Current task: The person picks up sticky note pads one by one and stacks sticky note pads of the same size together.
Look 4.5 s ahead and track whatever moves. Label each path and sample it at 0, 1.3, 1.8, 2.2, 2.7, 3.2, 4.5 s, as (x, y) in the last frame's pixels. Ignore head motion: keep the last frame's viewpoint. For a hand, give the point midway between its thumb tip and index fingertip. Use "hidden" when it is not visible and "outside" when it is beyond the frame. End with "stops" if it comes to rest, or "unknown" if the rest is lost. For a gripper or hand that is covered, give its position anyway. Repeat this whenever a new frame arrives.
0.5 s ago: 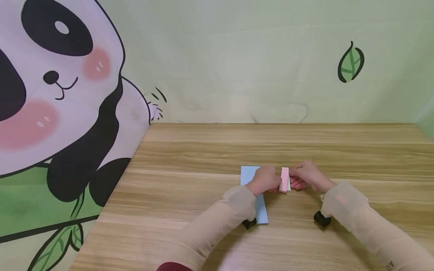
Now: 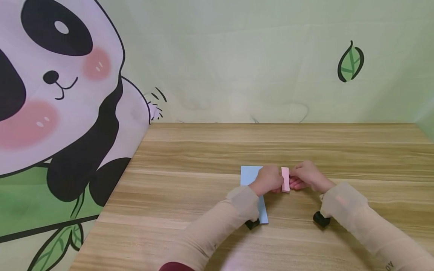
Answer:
right hand: (280, 173) (280, 163) (275, 159) (274, 159) (275, 161) (276, 162) (282, 170)

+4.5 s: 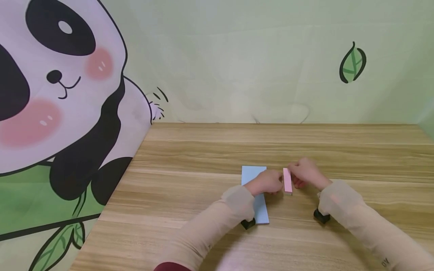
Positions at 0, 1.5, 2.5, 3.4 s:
left hand: (272, 183) (273, 189) (271, 192) (272, 195)
right hand: (283, 170) (282, 178) (283, 181) (282, 183)

